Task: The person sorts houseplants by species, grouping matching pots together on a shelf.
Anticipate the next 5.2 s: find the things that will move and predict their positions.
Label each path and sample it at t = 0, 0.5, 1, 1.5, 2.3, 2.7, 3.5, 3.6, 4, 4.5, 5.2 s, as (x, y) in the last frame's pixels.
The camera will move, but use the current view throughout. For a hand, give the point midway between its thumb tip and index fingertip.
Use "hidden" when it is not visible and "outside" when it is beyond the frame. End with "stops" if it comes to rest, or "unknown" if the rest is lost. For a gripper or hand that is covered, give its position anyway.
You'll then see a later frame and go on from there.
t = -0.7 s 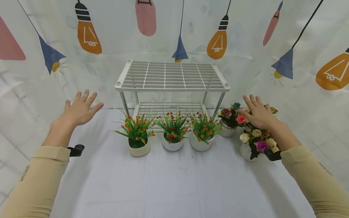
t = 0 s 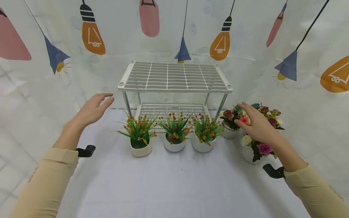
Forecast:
orange-flowered grass plant in tall ribbed white pot: (204, 136) (204, 136) (204, 136) (204, 136) (205, 136) (205, 136) (217, 126) (218, 123) (218, 111) (206, 84) (177, 63)
left hand: (104, 96) (113, 92) (116, 91) (118, 92) stops
right hand: (232, 112) (224, 122) (219, 135) (209, 141) (201, 137) (202, 137) (212, 129) (214, 126) (216, 112) (204, 85) (172, 65)

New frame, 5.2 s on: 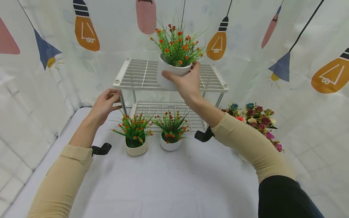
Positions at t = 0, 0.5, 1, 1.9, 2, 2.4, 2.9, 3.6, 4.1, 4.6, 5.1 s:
orange-flowered grass plant in tall ribbed white pot: (174, 61) (153, 53) (143, 50) stops
orange-flowered grass plant in round white pot: (171, 135) (171, 135) (171, 135) (171, 135) (171, 135) (171, 135) (171, 135) (171, 135) (172, 134) (173, 132) (182, 126)
left hand: (114, 92) (114, 92) (114, 92) (108, 84) (109, 83) (110, 83) stops
right hand: (170, 63) (148, 54) (139, 50) (147, 63) (148, 67) (162, 87) (188, 113) (177, 142) (168, 137) (166, 136) (174, 131)

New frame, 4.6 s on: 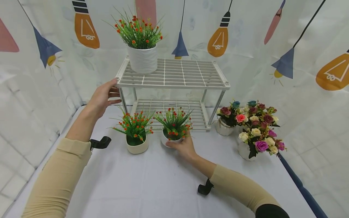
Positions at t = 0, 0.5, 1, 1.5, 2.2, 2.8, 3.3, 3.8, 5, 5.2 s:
orange-flowered grass plant in round white pot: (173, 130) (182, 124) (191, 114) (196, 96) (191, 58) (179, 52) stops
right hand: (167, 134) (174, 130) (184, 117) (189, 99) (188, 64) (176, 58) (176, 55) (175, 77) (135, 145) (132, 143)

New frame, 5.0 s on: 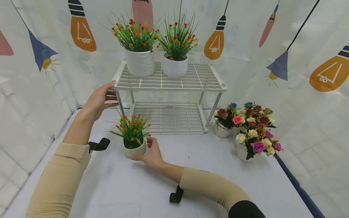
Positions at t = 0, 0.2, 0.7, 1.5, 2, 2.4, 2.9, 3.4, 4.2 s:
orange-flowered grass plant in cream 'Life' pot: (134, 139) (134, 139) (137, 139) (140, 137) (148, 136) (158, 133) (177, 123) (195, 108) (218, 69)
right hand: (133, 148) (129, 146) (137, 143) (136, 142) (146, 140) (155, 138) (175, 130) (195, 115) (218, 73)

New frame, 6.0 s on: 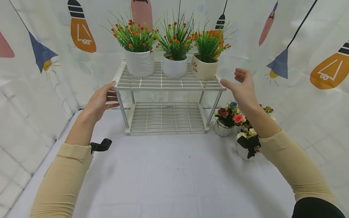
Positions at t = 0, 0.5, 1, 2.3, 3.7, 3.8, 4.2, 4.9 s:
purple and cream roses in white pot: (249, 145) (249, 145) (249, 145) (255, 143) (245, 139) (240, 137) (214, 130) (177, 116)
right hand: (225, 73) (245, 97) (266, 122) (257, 152) (239, 142) (234, 141) (206, 133) (168, 119)

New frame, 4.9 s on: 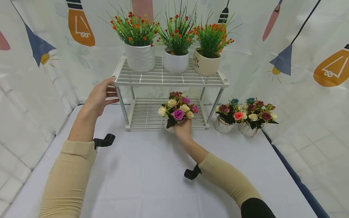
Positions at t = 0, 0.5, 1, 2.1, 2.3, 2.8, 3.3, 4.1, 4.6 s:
purple and cream roses in white pot: (178, 113) (154, 106) (143, 103) stops
right hand: (169, 116) (147, 108) (140, 109) (167, 124) (177, 125) (201, 129) (224, 128) (225, 117) (225, 117)

